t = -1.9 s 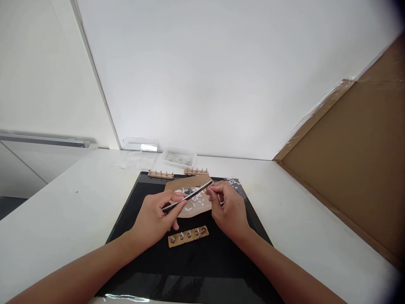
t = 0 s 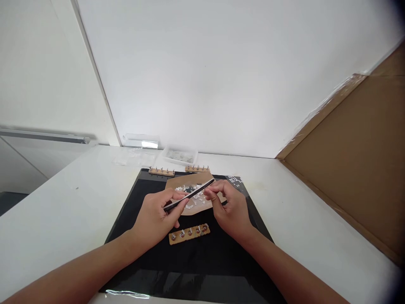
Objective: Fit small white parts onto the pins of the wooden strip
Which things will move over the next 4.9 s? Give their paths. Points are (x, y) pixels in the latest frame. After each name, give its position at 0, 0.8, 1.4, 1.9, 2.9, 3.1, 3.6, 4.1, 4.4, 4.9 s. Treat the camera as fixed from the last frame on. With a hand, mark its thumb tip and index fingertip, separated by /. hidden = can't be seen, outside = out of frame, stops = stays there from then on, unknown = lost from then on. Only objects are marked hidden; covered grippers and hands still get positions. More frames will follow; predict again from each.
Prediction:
black nail file: (189, 195) (189, 193) (178, 192) (185, 189) stops
clear artificial nail tip: (205, 191) (202, 191) (198, 198) (194, 202) (193, 207) (193, 207) (195, 206) (194, 210) (195, 214) (194, 214)
left hand: (186, 201)/(187, 202) (184, 197)/(184, 198) (173, 184)/(174, 184) (188, 201)/(196, 201) (194, 208)/(193, 205) (193, 208)/(194, 202) (193, 209)/(195, 203) (194, 209)/(192, 208) (195, 211)/(190, 211) (196, 211)/(189, 212)
right hand: (209, 189)/(210, 192) (206, 192)/(208, 194) (202, 197)/(207, 201) (202, 203)/(205, 209) (199, 209)/(202, 216) (199, 209)/(202, 216) (199, 208)/(202, 216) (193, 215)/(200, 216) (192, 219)/(202, 217) (192, 219)/(194, 206)

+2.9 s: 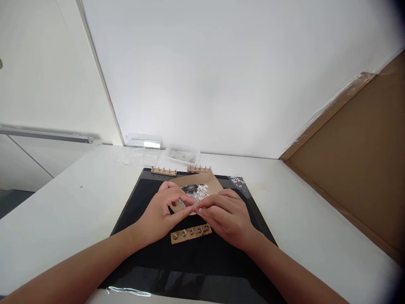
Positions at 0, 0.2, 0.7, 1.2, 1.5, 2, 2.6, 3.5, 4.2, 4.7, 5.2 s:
clear artificial nail tip: (196, 207) (195, 207) (197, 206) (196, 210) (197, 214) (196, 213) (189, 222) (174, 234) stops
left hand: (196, 207)/(195, 205) (195, 207)/(196, 202) (196, 209)/(197, 203) (196, 209)/(194, 207) (197, 210)/(192, 211) (198, 211)/(191, 211) (177, 180)/(177, 193) (176, 183)/(178, 197) (178, 186)/(178, 198) stops
right hand: (201, 208)/(204, 216) (201, 209)/(204, 216) (201, 208)/(204, 215) (195, 215)/(202, 216) (194, 219)/(204, 216) (194, 219)/(197, 206) (186, 232)/(188, 215) (173, 242)/(171, 229) (172, 242)/(171, 229) (172, 243)/(169, 229) (173, 249)/(171, 228)

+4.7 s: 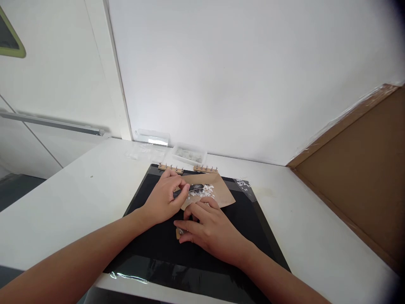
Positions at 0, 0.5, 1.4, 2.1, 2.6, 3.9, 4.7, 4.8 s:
black nail file: (189, 189) (189, 190) (190, 188) (189, 189) (191, 188) (188, 179) (187, 171) (187, 169)
left hand: (188, 185)/(186, 195) (188, 186)/(185, 195) (188, 186)/(185, 196) (187, 185)/(185, 195) (176, 191)/(193, 188) (182, 184)/(186, 182) (179, 179)/(185, 175) (178, 178)/(184, 173)
right hand: (179, 238)/(176, 224) (180, 243)/(178, 223) (181, 232)/(189, 235) (194, 236)/(193, 218) (220, 192)/(216, 193) (215, 194)/(212, 196) (196, 152)/(196, 151) (191, 154)/(192, 150)

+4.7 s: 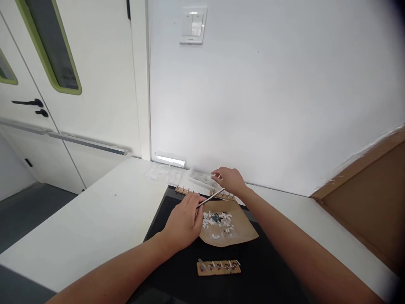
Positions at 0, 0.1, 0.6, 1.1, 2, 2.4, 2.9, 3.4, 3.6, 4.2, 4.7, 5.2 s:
black nail file: (209, 198) (209, 197) (207, 196) (206, 196) (221, 212) (223, 214) (223, 212) (227, 215) (227, 215) (225, 217) (223, 212) (223, 212)
clear artificial nail tip: hidden hidden (207, 176) (221, 169) (228, 221) (226, 229) (227, 225) (223, 226) (220, 226) (220, 225) stops
left hand: (202, 206)/(207, 202) (201, 205)/(206, 200) (201, 206)/(206, 200) (199, 204)/(204, 199) (223, 229)/(226, 219) (226, 238)/(225, 229) (222, 230)/(225, 226) (221, 232)/(223, 230) (218, 228)/(219, 228) (216, 225)/(218, 226) stops
right hand: (213, 176)/(213, 175) (208, 177)/(208, 173) (206, 177)/(207, 173) (224, 168)/(220, 170) (234, 222)/(233, 223) (228, 228)/(232, 233) (231, 227)/(226, 221) (223, 238)/(219, 223) (222, 236)/(222, 223) (221, 231)/(219, 224) (224, 227)/(223, 221) (226, 226)/(223, 223)

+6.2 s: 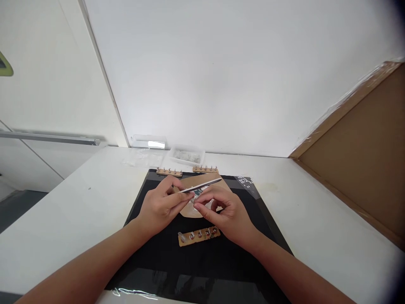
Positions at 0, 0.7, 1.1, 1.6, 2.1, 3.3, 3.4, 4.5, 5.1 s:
clear artificial nail tip: (192, 200) (196, 198) (196, 198) (196, 198) (197, 197) (199, 193) (200, 193) (197, 196) (196, 196)
left hand: (189, 197)/(192, 196) (193, 204)/(199, 194) (191, 201)/(197, 193) (191, 200)/(197, 192) (192, 199)/(199, 191) (194, 198)/(195, 194) (195, 199)/(195, 194) (194, 198)/(196, 200) (194, 197)/(194, 200)
right hand: (196, 203)/(196, 206) (198, 202)/(199, 199) (197, 202)/(197, 197) (197, 203)/(196, 198) (199, 198)/(199, 195) (201, 195)/(204, 193) (201, 194)/(204, 192) (199, 198)/(197, 193) (202, 199)/(197, 197)

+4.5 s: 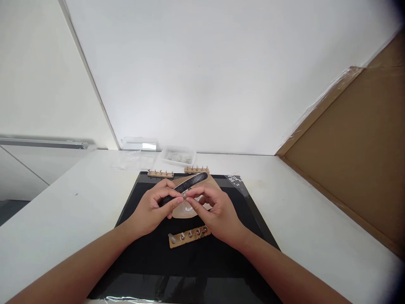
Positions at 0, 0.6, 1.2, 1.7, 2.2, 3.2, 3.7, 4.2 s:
black nail file: (185, 186) (184, 186) (176, 179) (174, 190) (174, 185) (183, 188) (181, 190) (181, 192)
clear artificial nail tip: (185, 197) (185, 197) (189, 195) (192, 192) (189, 193) (196, 186) (192, 188) (193, 189)
clear artificial nail tip: hidden hidden (166, 190) (160, 202) (155, 215) hidden hidden hidden
left hand: (182, 199)/(185, 201) (182, 198)/(184, 201) (169, 194)/(167, 196) (158, 198)/(156, 202) (161, 193)/(158, 197) (177, 200)/(178, 191) (178, 194)/(184, 188) (180, 204)/(186, 193)
right hand: (187, 198)/(186, 194) (190, 199)/(185, 197) (193, 197)/(190, 197) (196, 191)/(190, 185) (198, 193)/(189, 195) (200, 187)/(198, 185) (197, 189)/(195, 190) (198, 188)/(198, 189)

